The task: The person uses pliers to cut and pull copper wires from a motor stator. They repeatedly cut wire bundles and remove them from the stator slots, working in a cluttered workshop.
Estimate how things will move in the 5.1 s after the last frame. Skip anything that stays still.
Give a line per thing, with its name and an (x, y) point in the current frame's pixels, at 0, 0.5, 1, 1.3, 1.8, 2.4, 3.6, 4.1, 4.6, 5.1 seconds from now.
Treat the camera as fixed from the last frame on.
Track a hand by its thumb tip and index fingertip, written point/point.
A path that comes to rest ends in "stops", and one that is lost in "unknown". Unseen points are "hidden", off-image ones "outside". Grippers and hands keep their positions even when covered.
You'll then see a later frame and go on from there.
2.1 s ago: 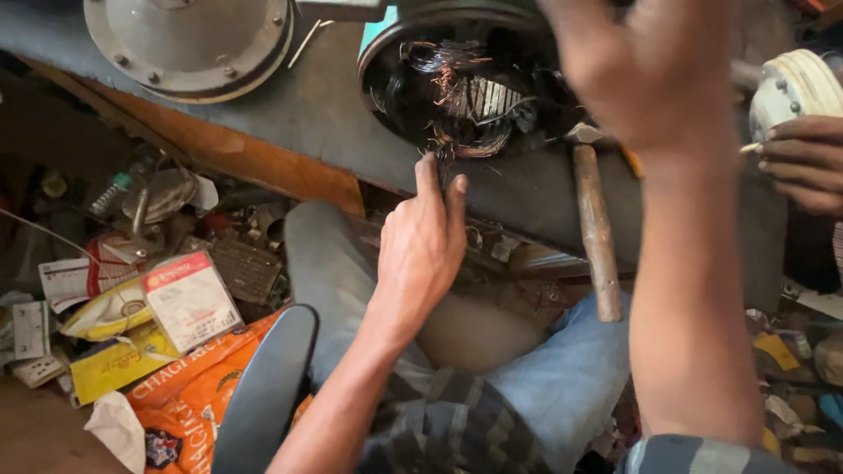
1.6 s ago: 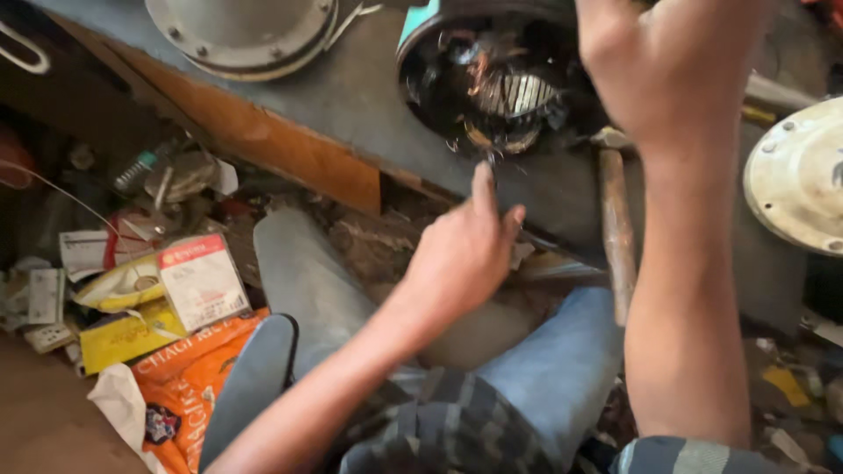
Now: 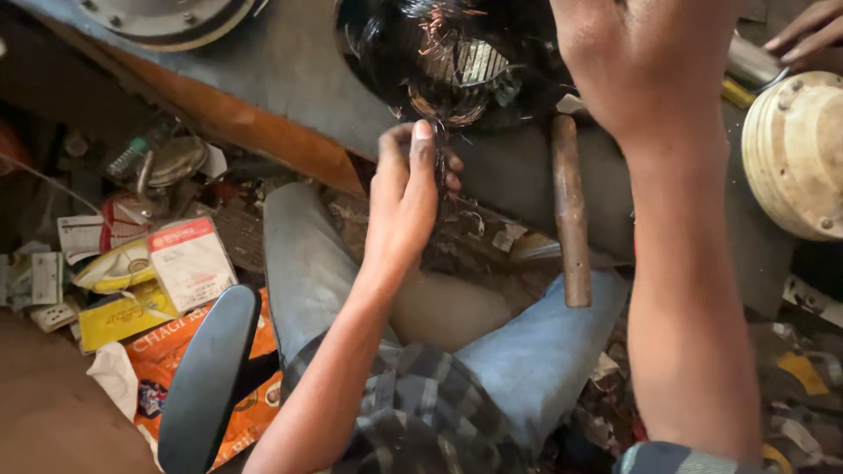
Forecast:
tangled bundle of dark copper wire: (444, 178) (471, 223) (456, 148) (415, 110) (393, 73) (445, 179) (467, 178) stops
left hand: (423, 124)/(437, 128) (455, 128)/(463, 157) (475, 148)/(474, 164) (472, 145)/(465, 166) (432, 170)/(426, 149) (434, 300)/(417, 303) (357, 153)/(367, 156) (369, 211)/(365, 203) outside outside

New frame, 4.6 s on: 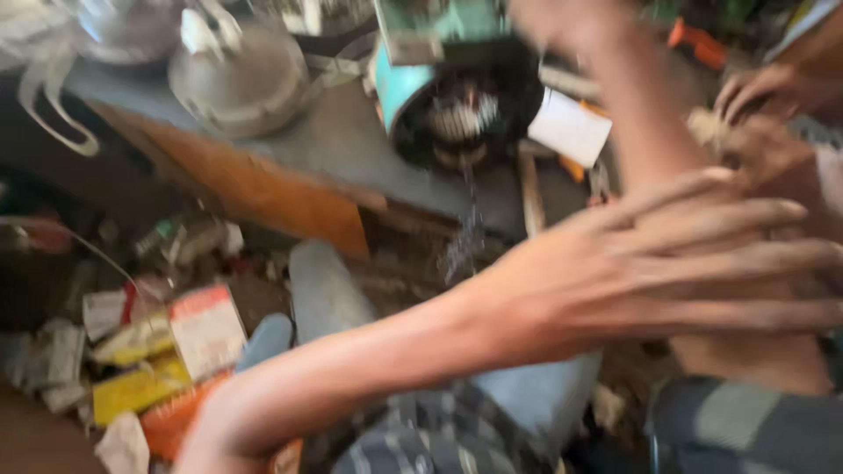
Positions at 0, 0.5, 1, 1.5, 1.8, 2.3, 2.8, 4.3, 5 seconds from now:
teal electric motor housing with stator: (458, 76) (497, 103) (417, 32) (435, 57) (440, 81) (480, 85) (456, 78) (454, 116) (442, 113)
yellow screwdriver: (604, 134) (604, 134) (604, 134) (604, 134) (604, 134) (604, 134) hidden hidden (522, 192)
left hand: (658, 226)/(761, 178) (713, 183)/(775, 127) (671, 378)/(708, 351) (447, 221)/(446, 157) (361, 84)/(354, 61) (429, 68)/(436, 50) (413, 106)/(356, 57) (431, 93)/(413, 96) (385, 127)/(350, 93)
right hand: (514, 10)/outside (518, 29)/outside (472, 24)/outside unknown

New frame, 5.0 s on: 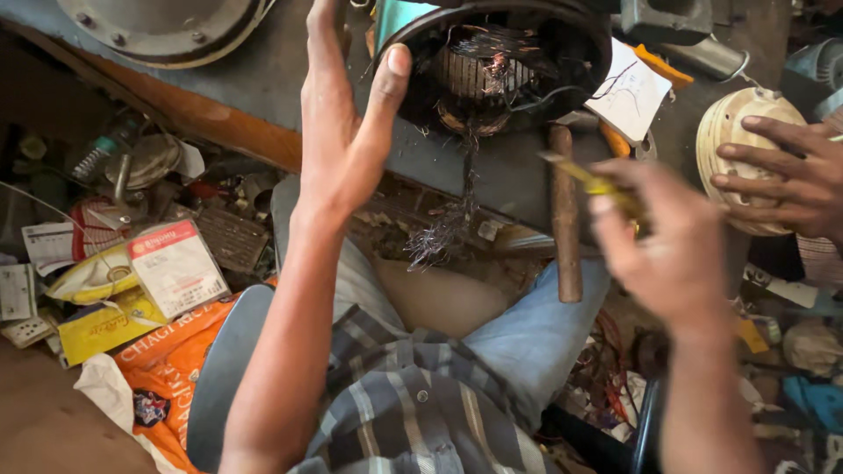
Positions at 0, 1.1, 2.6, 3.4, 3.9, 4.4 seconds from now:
teal electric motor housing with stator: (494, 46) (474, 45) (473, 70) (477, 71) (471, 74) (477, 69)
yellow screwdriver: (599, 187) (512, 150) (500, 148) (476, 143) (470, 105) (639, 191)
left hand: (400, 66)/outside (409, 153)/(333, 52) (422, 106)/(352, 30) (420, 97)/(376, 37) (419, 102)/(368, 34) (414, 127)/(342, 57)
right hand: (605, 194)/(608, 165) (517, 164)/(531, 143) (493, 149)/(506, 168) (476, 125)/(495, 138) (472, 115)/(493, 121) (632, 214)/(643, 199)

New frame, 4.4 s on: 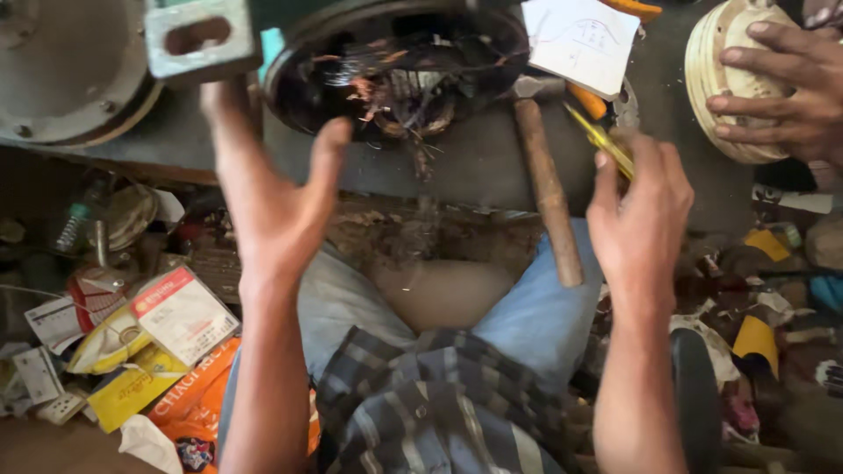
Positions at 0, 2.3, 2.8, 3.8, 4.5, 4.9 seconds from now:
teal electric motor housing with stator: (389, 46) hidden (413, 57) (330, 44) stops
red-handled pliers: (627, 112) (627, 112) (627, 112) (636, 177) (451, 173) (442, 149)
yellow screwdriver: (606, 142) (553, 144) stops
right hand: (608, 163)/(618, 144) (286, 196)/(253, 166) (206, 284)/(185, 262) (628, 212)/(644, 193) (500, 198)/(457, 190) (511, 178)/(458, 172)

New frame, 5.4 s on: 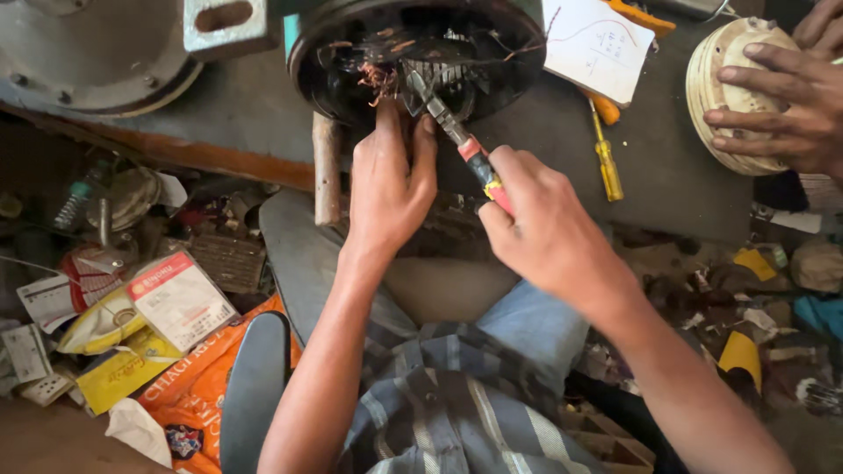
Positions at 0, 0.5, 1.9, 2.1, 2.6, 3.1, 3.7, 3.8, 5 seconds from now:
red-handled pliers: (468, 147) (488, 149) (514, 140) (516, 142) (504, 135) (484, 157) (477, 159) (478, 159) (489, 158)
left hand: (425, 122)/(408, 106) (426, 119)/(408, 124) (427, 101)/(407, 130) (425, 104)/(406, 124) (429, 113)/(409, 129) (428, 109)/(407, 129) (431, 104)/(408, 113) (430, 106)/(407, 112) (424, 98)/(400, 128)
right hand: (495, 201)/(493, 170) (527, 181)/(487, 166) (539, 165)/(521, 180) (535, 170)/(532, 179) (543, 163)/(499, 159) (525, 186)/(480, 168) (504, 212)/(506, 216) (500, 206)/(502, 217) (519, 193)/(478, 167)

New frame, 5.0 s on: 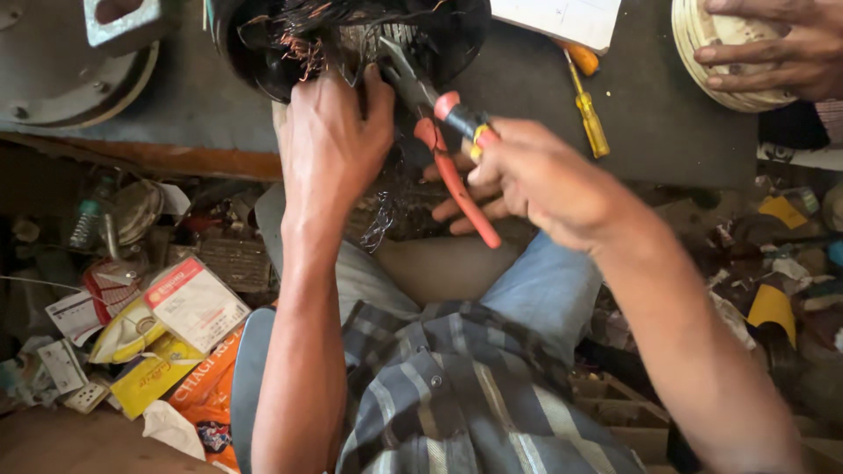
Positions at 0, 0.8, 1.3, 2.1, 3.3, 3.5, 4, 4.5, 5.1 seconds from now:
red-handled pliers: (441, 125) (448, 132) (432, 107) (451, 142) (533, 249) (533, 242) (542, 222) (532, 235) (505, 153)
tangled bundle of dark copper wire: (382, 211) (382, 211) (382, 211) (382, 211) (382, 211) (382, 211) (382, 211) (395, 134) (366, 168)
left hand: (375, 71)/(356, 106) (372, 69)/(344, 87) (369, 82)/(354, 101) (370, 127)/(355, 116) unknown
right hand: (480, 160)/(440, 138) (483, 170)/(454, 159) (479, 127)/(439, 129) (485, 189)/(480, 163) (567, 276)/(545, 249) (569, 270)/(540, 244) (570, 256)/(555, 238) (557, 266)/(540, 244) (541, 204)/(511, 161)

